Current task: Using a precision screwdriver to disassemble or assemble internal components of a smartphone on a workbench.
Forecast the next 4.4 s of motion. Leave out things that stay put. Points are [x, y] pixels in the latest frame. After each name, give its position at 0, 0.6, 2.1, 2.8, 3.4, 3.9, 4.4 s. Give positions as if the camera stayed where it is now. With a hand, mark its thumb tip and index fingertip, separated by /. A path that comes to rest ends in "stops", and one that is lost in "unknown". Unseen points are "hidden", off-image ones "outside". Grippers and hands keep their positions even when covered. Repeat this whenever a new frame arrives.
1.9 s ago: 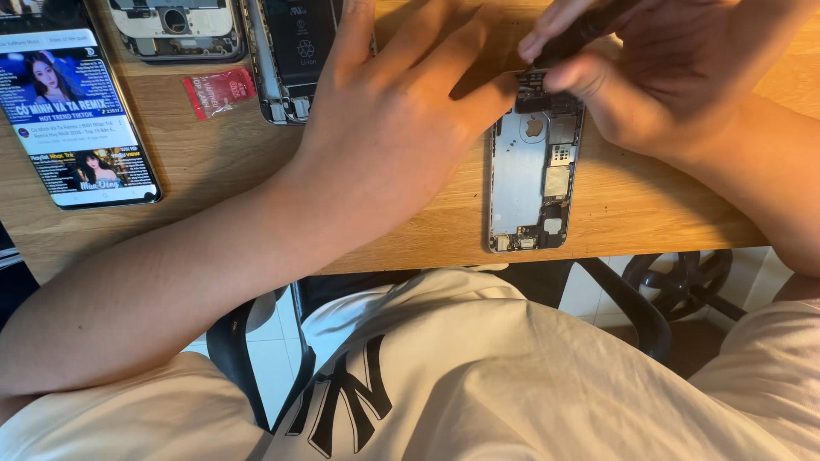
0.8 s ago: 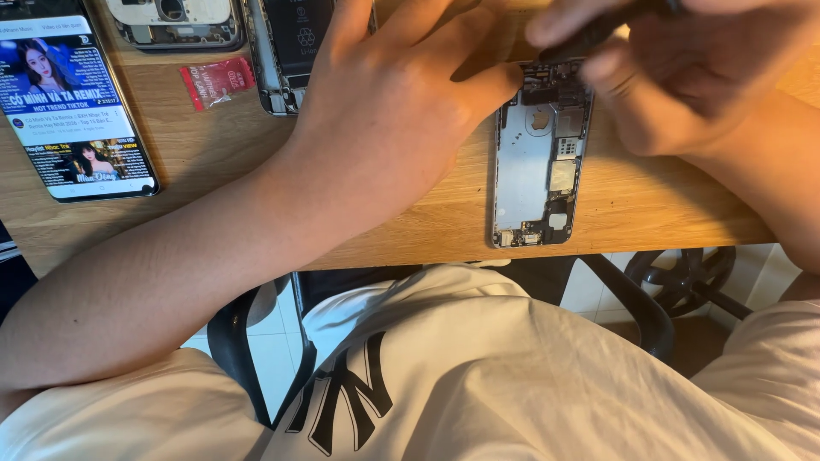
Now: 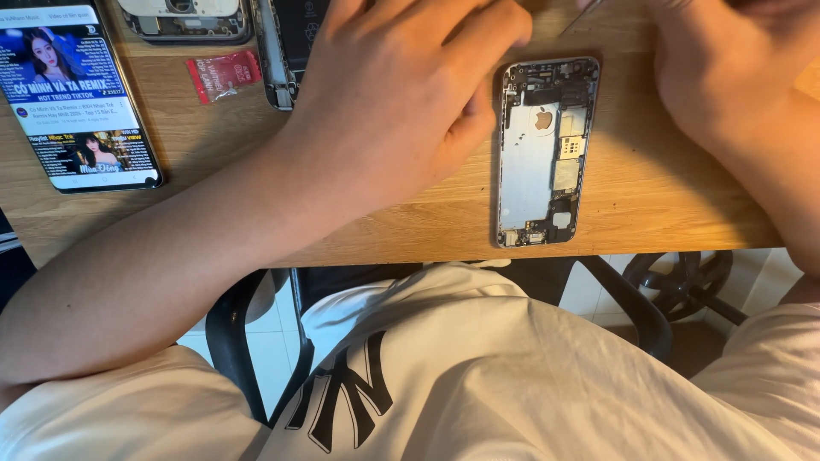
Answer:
black precision screwdriver: [589, 8] [660, 1] [712, 20] [714, 10] [714, 51] [693, 14] outside
opened iPhone chassis without battery: [546, 152] [548, 151] [550, 150] [550, 147] [551, 145] [550, 147] [549, 127]
left hand: [468, 76]/[503, 50] [515, 190]/[510, 49] [519, 176]/[540, 67] [519, 176]/[538, 63] [520, 172]/[545, 57] [517, 174]/[544, 59] [514, 152]/[544, 32]
right hand: [717, 16]/[697, 26] outside/[631, 25] [647, 51]/outside [725, 33]/outside [662, 74]/[694, 103] [627, 14]/[621, 51] [641, 16]/[651, 39]

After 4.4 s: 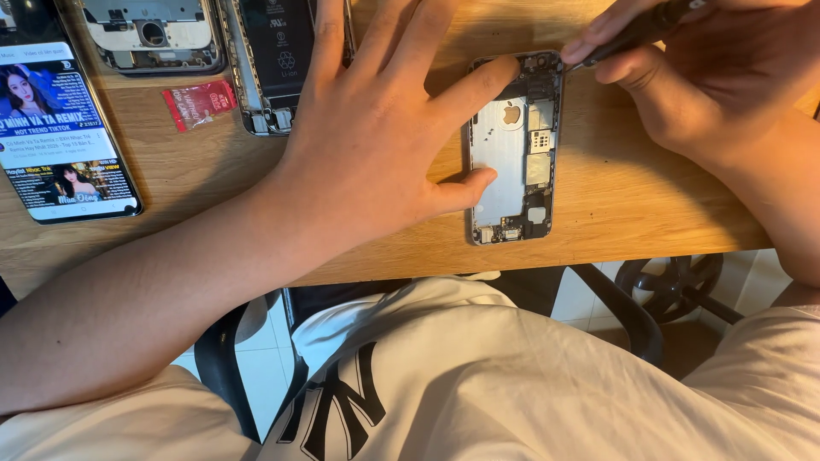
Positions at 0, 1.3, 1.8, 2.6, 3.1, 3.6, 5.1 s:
black precision screwdriver: [647, 26] [655, 34] [635, 25] [637, 61] [630, 34] [638, 39] [638, 95]
opened iPhone chassis without battery: [515, 149] [516, 149] [515, 147] [512, 149] [515, 149] [511, 142] [504, 111]
left hand: [488, 170]/[507, 58] [489, 170]/[513, 58] [489, 173]/[502, 65] [500, 128]/[492, 128] [483, 133]/[483, 121] [497, 251]/[530, 74] [485, 226]/[519, 40]
right hand: [596, 42]/[609, 61] [625, 59]/outside [630, 33]/[615, 31] [580, 91]/[597, 93] [634, 41]/[621, 41] [631, 59]/[606, 52] [625, 105]/[713, 82]

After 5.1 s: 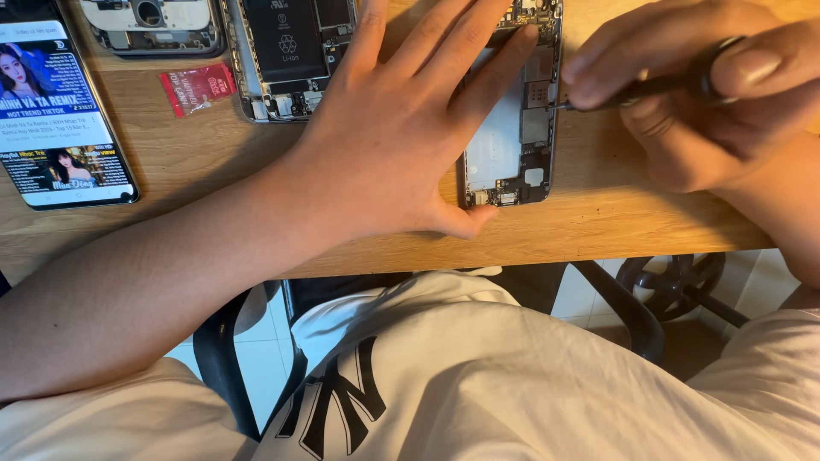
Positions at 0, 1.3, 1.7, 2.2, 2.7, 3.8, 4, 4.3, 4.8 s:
black precision screwdriver: [653, 86] [656, 75] [654, 84] [661, 45] [671, 53] [610, 170] [606, 167] [609, 169] [612, 158]
left hand: [488, 221]/[529, 28] [491, 216]/[526, 31] [490, 216]/[523, 29] [492, 216]/[524, 37] [517, 125]/[520, 105] [469, 85]/[471, 85] [473, 95]/[473, 94] [504, 116]/[496, 122] [502, 122]/[530, 122]
right hand: [637, 97]/[736, 70] [611, 106]/[748, 43] [635, 86]/[734, 57] [610, 74]/[629, 64] [597, 99]/[587, 80] [600, 187]/[642, 172] [584, 200]/[662, 176] [573, 179]/[672, 195] [625, 172]/[598, 162]

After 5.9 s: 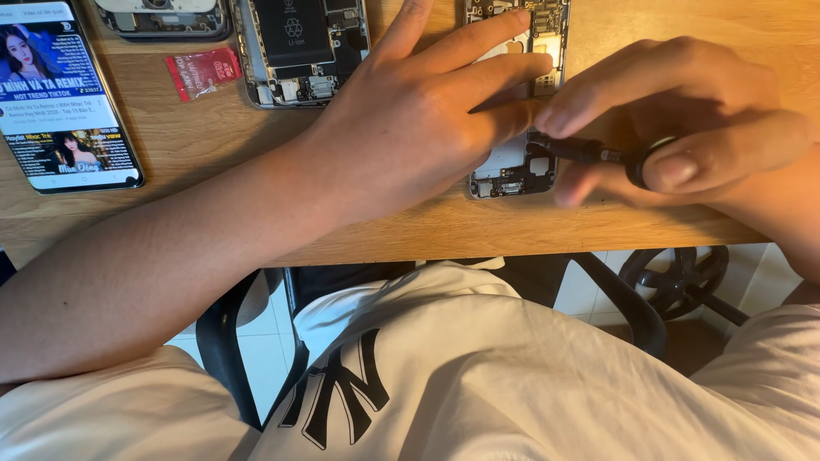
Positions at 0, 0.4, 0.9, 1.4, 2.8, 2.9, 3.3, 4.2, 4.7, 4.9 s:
black precision screwdriver: [605, 155] [673, 71] [688, 60] [659, 102] [638, 130] [638, 129] [639, 129] [632, 136] stops
left hand: [496, 114]/[535, 119] [498, 141]/[544, 112] [537, 134]/[529, 118] [476, 90]/[476, 84] [513, 147]/[524, 147] [510, 145]/[529, 144] [531, 151]/[509, 145] [503, 141]/[527, 146] [510, 151]/[519, 158] [520, 141]/[524, 150]
right hand: [566, 181]/[648, 153] [610, 123]/[571, 105] [609, 93]/[600, 82] [599, 132]/[656, 90] [596, 151]/[675, 114] [593, 147]/[689, 120] [593, 160]/[638, 112] [588, 152]/[679, 133] [602, 169]/[627, 116] [592, 160]/[660, 129]

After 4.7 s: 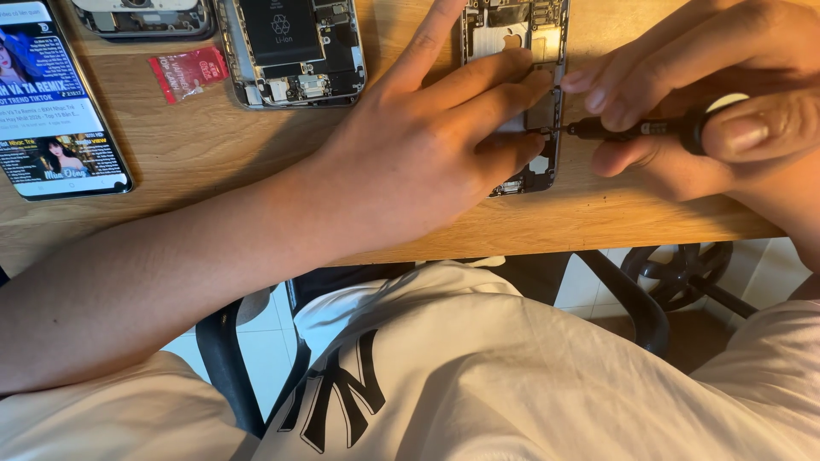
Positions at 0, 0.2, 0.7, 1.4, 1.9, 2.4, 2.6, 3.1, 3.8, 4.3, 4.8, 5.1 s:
black precision screwdriver: [648, 128] [647, 129] [644, 130] [649, 129] [650, 123] [645, 126] [645, 123] [650, 124] [646, 119] [645, 140] [646, 144] [641, 90]
left hand: [516, 144]/[526, 151] [527, 133]/[531, 143] [513, 130]/[535, 136] [505, 143]/[525, 153] [490, 136]/[562, 136] [489, 147]/[550, 136] [478, 136]/[550, 131] [492, 139]/[540, 140] [504, 117]/[536, 86] [502, 124]/[543, 103] [506, 130]/[539, 106] [487, 140]/[549, 100]
right hand: [612, 162]/[640, 105] [603, 152]/[678, 119] [638, 152]/[649, 114] [652, 152]/[628, 108] [600, 159]/[633, 109] [617, 148]/[645, 112] [591, 143]/[664, 115] [605, 162]/[632, 103] [613, 154]/[711, 106] [697, 166]/[623, 133] [653, 177]/[683, 160] [605, 118]/[591, 102]

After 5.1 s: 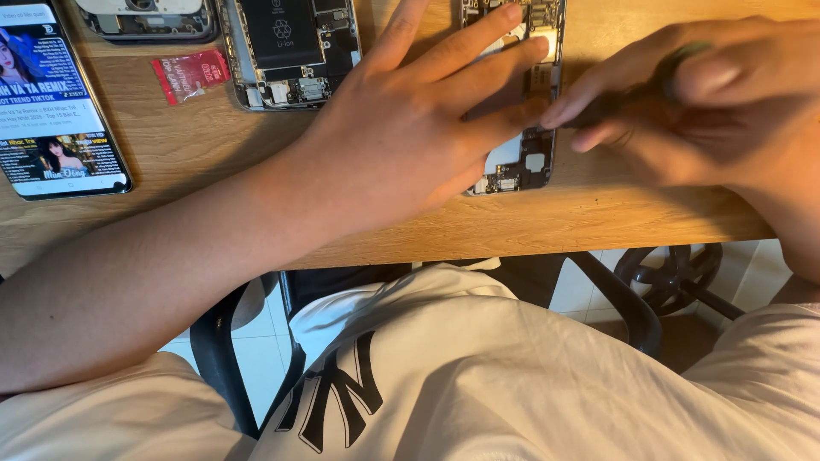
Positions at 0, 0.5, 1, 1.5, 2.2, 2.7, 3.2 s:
black precision screwdriver: [628, 97] [664, 53] [673, 66] [630, 99] [641, 122] [615, 133] [603, 175]
left hand: [483, 144]/[542, 106] [526, 122]/[516, 119] [518, 130]/[528, 106] [498, 137]/[511, 122] [492, 99]/[479, 100] [491, 121]/[499, 121] [495, 115]/[489, 142]
right hand: [595, 123]/[581, 108] [592, 75]/[602, 66] [589, 89]/[587, 86] [586, 142]/[542, 112] [581, 155]/[630, 117] [626, 153]/[550, 132] [553, 189]/[659, 192]

